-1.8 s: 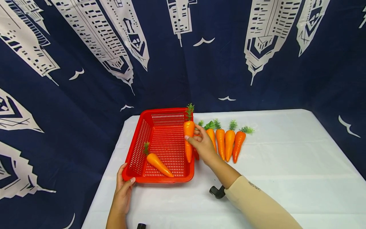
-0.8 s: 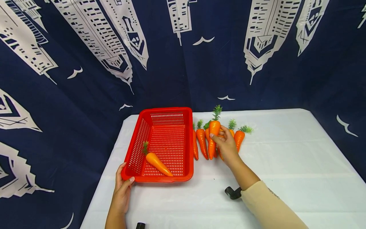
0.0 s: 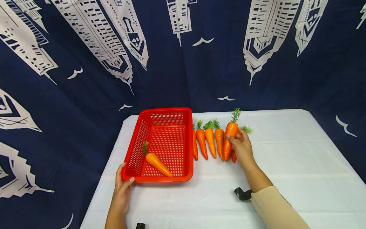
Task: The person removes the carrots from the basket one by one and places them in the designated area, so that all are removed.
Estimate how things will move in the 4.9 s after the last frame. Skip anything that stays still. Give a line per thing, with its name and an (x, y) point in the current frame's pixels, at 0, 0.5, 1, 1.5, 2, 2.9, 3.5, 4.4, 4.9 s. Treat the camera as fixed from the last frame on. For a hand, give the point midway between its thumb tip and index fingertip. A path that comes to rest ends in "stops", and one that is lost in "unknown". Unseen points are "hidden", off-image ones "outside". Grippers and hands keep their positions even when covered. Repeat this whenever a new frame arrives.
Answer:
dark orange toy carrot: (230, 138) (240, 140) (245, 143) (247, 144) (246, 147) stops
right hand: (237, 131) (249, 133) (252, 137) (253, 140) (253, 142) (259, 139) (257, 135) (244, 133) (234, 135)

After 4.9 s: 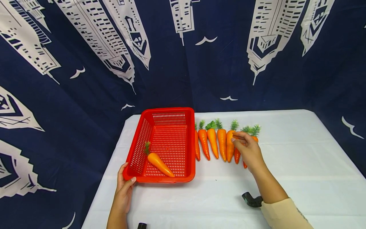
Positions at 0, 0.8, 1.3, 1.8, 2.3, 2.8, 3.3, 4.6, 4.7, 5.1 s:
right hand: (237, 135) (220, 142) (211, 145) (202, 149) (193, 154) (183, 157) (172, 160) (159, 161) stops

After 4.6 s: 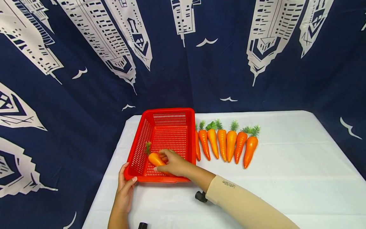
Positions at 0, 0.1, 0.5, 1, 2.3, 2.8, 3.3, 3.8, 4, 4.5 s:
light orange toy carrot: (159, 163) (159, 163) (159, 163) (158, 163) (155, 166) (154, 160) (154, 156) (157, 154) (159, 152) (164, 147)
right hand: (160, 161) (159, 161) (160, 163) (160, 165) (161, 168) (161, 163) (163, 161) (166, 159) (168, 157) (174, 153)

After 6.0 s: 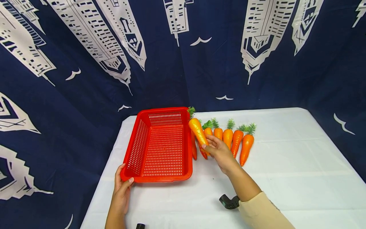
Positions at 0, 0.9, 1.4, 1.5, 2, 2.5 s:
light orange toy carrot: (199, 134) (230, 134) (245, 137) (249, 138) (260, 142) (258, 150)
right hand: (208, 140) (237, 141) (252, 143) (254, 143) (264, 147) (264, 153)

